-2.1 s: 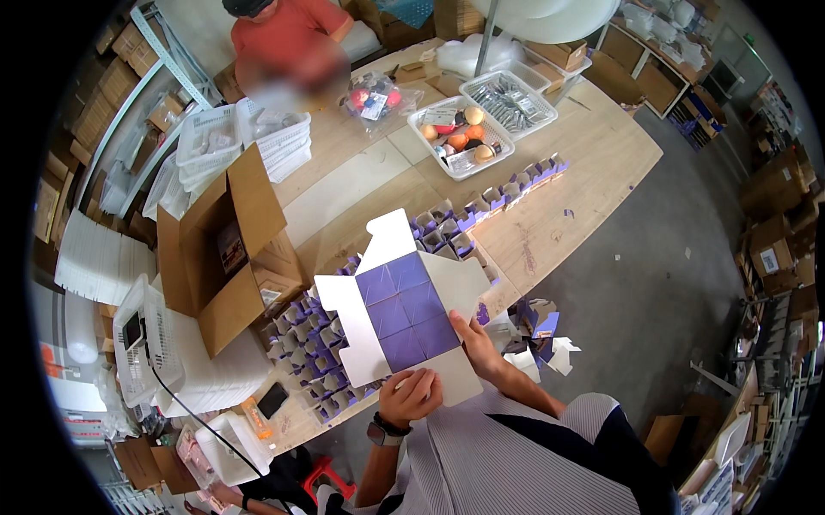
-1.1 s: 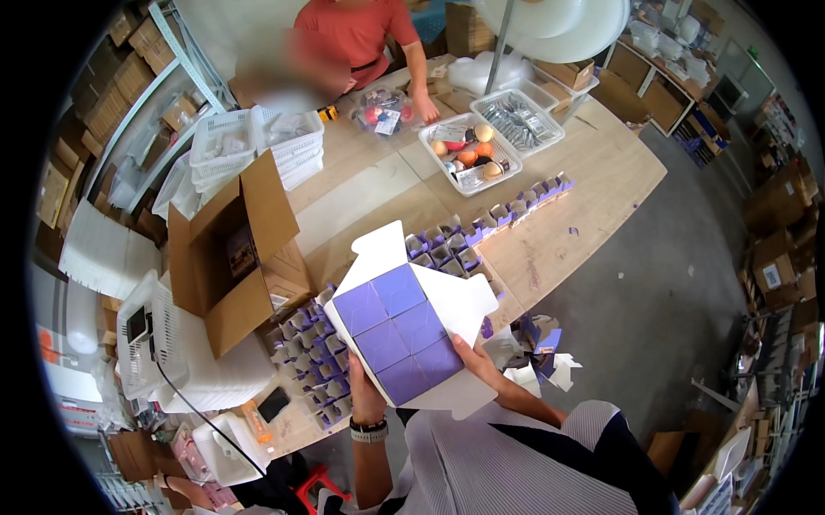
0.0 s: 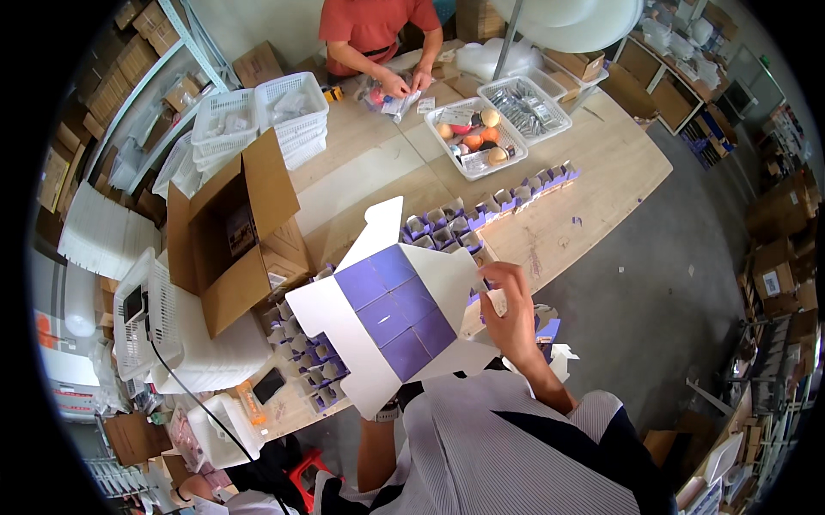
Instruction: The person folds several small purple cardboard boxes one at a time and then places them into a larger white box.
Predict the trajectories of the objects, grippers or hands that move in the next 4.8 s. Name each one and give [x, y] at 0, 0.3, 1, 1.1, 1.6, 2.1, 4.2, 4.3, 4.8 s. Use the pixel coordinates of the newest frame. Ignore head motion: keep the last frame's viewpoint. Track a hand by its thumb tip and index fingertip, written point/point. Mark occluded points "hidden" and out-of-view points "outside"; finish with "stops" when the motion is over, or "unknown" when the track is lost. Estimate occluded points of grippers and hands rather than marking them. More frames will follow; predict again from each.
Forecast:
large purple display box with white interior: [389, 312] [404, 307] [402, 322] [403, 322] [402, 317] [412, 308] [448, 347] [449, 347] [446, 321]
left hand: [355, 349]/[372, 328] [388, 329]/[394, 313] [395, 342]/[388, 323] [395, 343]/[389, 323] [390, 336]/[385, 319] [403, 333]/[363, 285] [434, 375]/[408, 318] [436, 374]/[411, 317] [439, 350]/[408, 295]
right hand: [482, 297]/[481, 274] [431, 313]/[423, 281] [417, 311]/[415, 281] [418, 311]/[417, 282] [415, 314]/[415, 282] [429, 319]/[420, 291] [461, 333]/[458, 307] [465, 333]/[462, 308] [463, 304]/[457, 275]

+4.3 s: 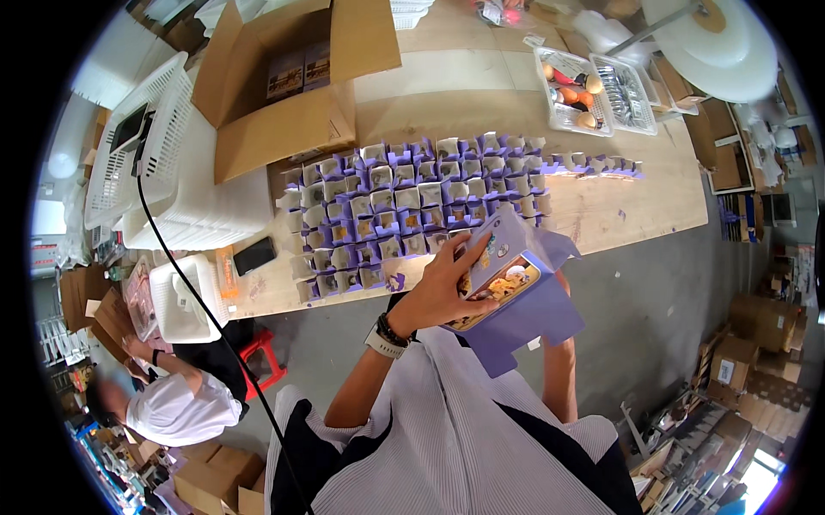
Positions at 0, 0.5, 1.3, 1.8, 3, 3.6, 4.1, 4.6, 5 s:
large purple display box with white interior: [513, 283] [524, 256] [527, 239] [505, 240] [460, 215] [475, 244] [449, 226] [444, 231] [477, 234]
small purple carton: hidden hidden hidden hidden [446, 217] [536, 217] [595, 220] [574, 233] [581, 234]
small purple carton: hidden hidden hidden hidden [478, 221] [470, 227] [463, 231] [458, 233] [488, 235]
small purple carton: hidden hidden hidden hidden [481, 185] [471, 192] [464, 198] [458, 197] [492, 205]
small purple carton: hidden hidden hidden hidden [448, 256] [442, 262] [437, 267] [432, 272] [456, 282]
small purple carton: hidden hidden hidden hidden [482, 257] [473, 262] [466, 265] [464, 269] [483, 273]
left hand: [495, 308]/[488, 236] [505, 283]/[494, 212] [510, 235]/[495, 216] [484, 231]/[486, 231] [424, 219]/[441, 221] [440, 229]/[455, 230] [410, 230]/[429, 230] [398, 237]/[416, 234] [436, 224]/[454, 226]
right hand: [536, 276]/[532, 248] [554, 247]/[545, 215] [538, 228]/[543, 193] [530, 227]/[543, 192] [563, 229]/[573, 224] [506, 255]/[507, 210] [588, 235]/[609, 220] [576, 232]/[584, 222] [490, 288]/[491, 247]

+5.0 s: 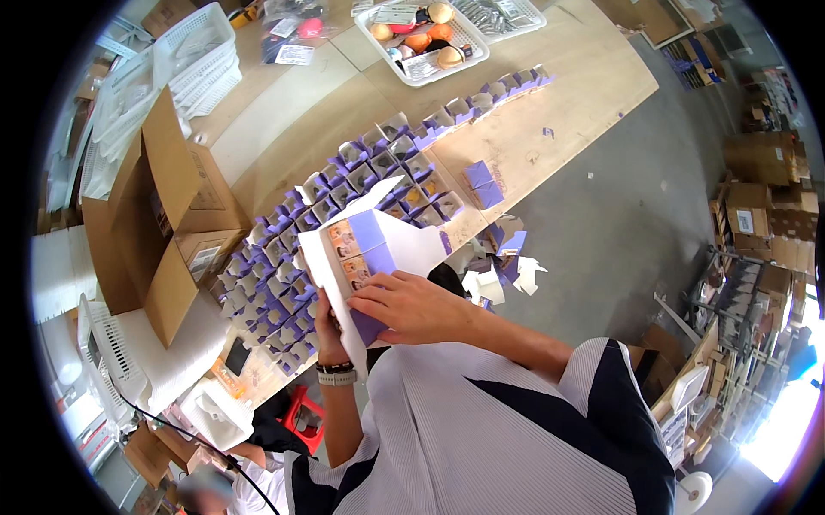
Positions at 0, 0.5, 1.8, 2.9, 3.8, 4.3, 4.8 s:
large purple display box with white interior: [365, 270] [392, 266] [381, 257] [320, 257] [348, 249] [367, 236] [375, 239]
small purple carton: [380, 260] [411, 266] [486, 146] stops
small purple carton: [365, 232] [405, 225] hidden [495, 175] [488, 171] stops
small purple carton: [366, 327] hidden hidden [354, 241] [511, 165] [517, 192] [500, 186]
small purple carton: [394, 299] [413, 303] hidden [368, 285] [387, 272] [401, 262] [406, 265]
left hand: [317, 291]/[342, 273] [347, 282]/[369, 258] [358, 267]/[373, 252] [331, 274]/[370, 241] [328, 291]/[347, 262] [332, 277]/[355, 251] [344, 275]/[350, 250]
right hand: [383, 335]/[357, 304] [431, 285]/[421, 238] [398, 222]/[400, 191] [492, 171]/[491, 164] [503, 177]/[523, 156] [506, 196]/[527, 179] [458, 225]/[447, 203]

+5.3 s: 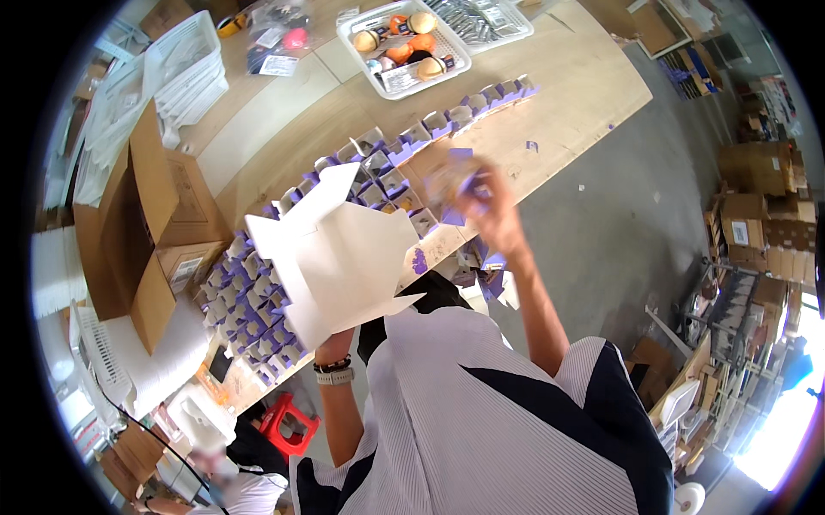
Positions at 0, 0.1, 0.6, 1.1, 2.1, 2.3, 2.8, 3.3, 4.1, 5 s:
large purple display box with white interior: [335, 260] [326, 262] [351, 264] [575, 236] [526, 250] stops
small purple carton: [452, 216] [452, 216] [452, 216] [452, 216] [452, 216] [457, 210] [412, 274] [324, 347] [253, 401] [278, 351]
small purple carton: [469, 188] [511, 167] [495, 176] stops
left hand: [310, 305]/[324, 280] [315, 308]/[327, 283] [305, 308]/[324, 283] [392, 257]/[421, 236] [384, 283]/[406, 262] [384, 293]/[403, 269] [424, 295]/[402, 258] [373, 332]/[353, 296] [319, 353]/[310, 328] [317, 309]/[318, 297]
right hand: [455, 205]/[469, 178] [496, 166]/[521, 158] [457, 199]/[451, 192] [592, 271]/[592, 264] [489, 223]/[488, 212] [455, 223]/[455, 203] [419, 284]/[433, 237] [381, 321]/[368, 279] [343, 353]/[326, 324] [340, 314]/[339, 283]

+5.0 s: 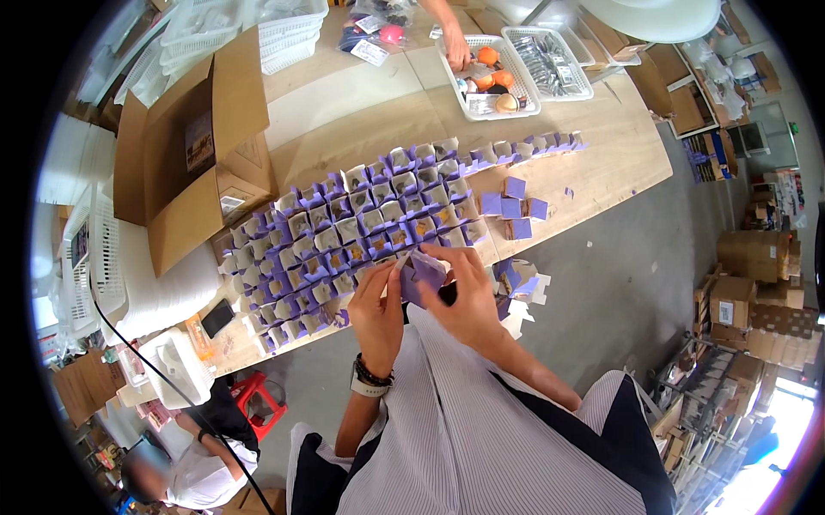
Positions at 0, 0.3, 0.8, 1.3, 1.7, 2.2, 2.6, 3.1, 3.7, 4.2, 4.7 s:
small purple carton: [420, 277] [426, 265] [417, 256] [422, 252] [411, 268] [370, 318] [331, 313] stops
small purple carton: [520, 228] [520, 228] [520, 228] [520, 228] [520, 228] [520, 228] [520, 228] [520, 228] [466, 257] [426, 277] [420, 283]
left hand: [396, 272]/[399, 261] [401, 270]/[401, 257] [405, 272]/[394, 244] [407, 280]/[397, 244] [402, 284]/[396, 249] [369, 338]/[356, 331] [353, 331]/[349, 320] [377, 322]/[379, 312] [445, 290]/[438, 254] [427, 292]/[418, 251] [409, 293]/[407, 256]
right hand: [423, 280]/[433, 250] [429, 275]/[441, 243] [434, 271]/[433, 254] [446, 250]/[446, 248] [433, 260]/[434, 251] [386, 305]/[394, 311] [349, 310]/[355, 309] [497, 236]/[505, 227] [458, 269]/[480, 245] [436, 279]/[432, 244] [430, 299]/[425, 254]

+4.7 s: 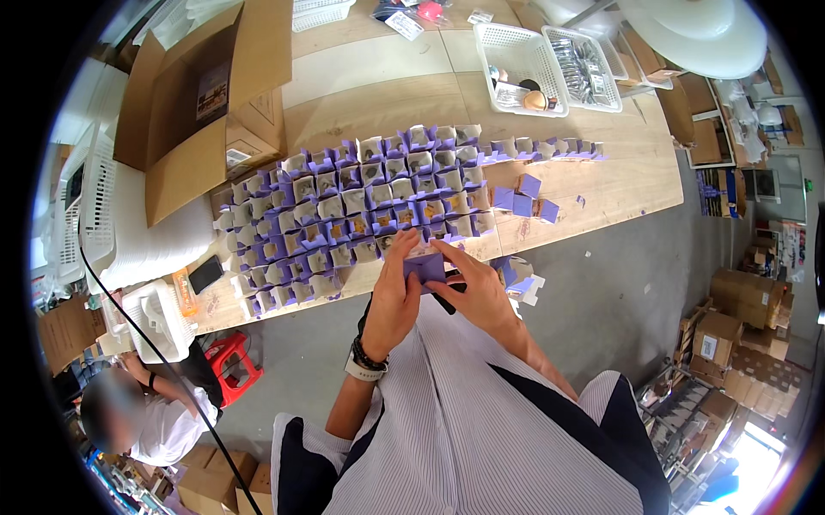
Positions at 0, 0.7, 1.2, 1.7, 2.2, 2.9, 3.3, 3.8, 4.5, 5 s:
small purple carton: [424, 268] [421, 276] [417, 282] [408, 289] [407, 270] [422, 266] [430, 248] [465, 250] [488, 176] [492, 175]
left hand: [411, 276]/[416, 237] [401, 278]/[410, 243] [414, 284]/[417, 257] [401, 273]/[401, 269] [407, 280]/[385, 254] [389, 276]/[389, 267] [419, 262]/[402, 250] [454, 272]/[441, 244] [446, 274]/[443, 256] [450, 271]/[448, 255]
right hand: [432, 286]/[435, 239] [424, 300]/[421, 274] [438, 289]/[442, 265] [422, 287]/[423, 272] [427, 281]/[436, 266] [443, 267]/[445, 257] [447, 266]/[451, 261] [485, 251]/[485, 253] [500, 171]/[496, 169] [508, 214]/[509, 189]

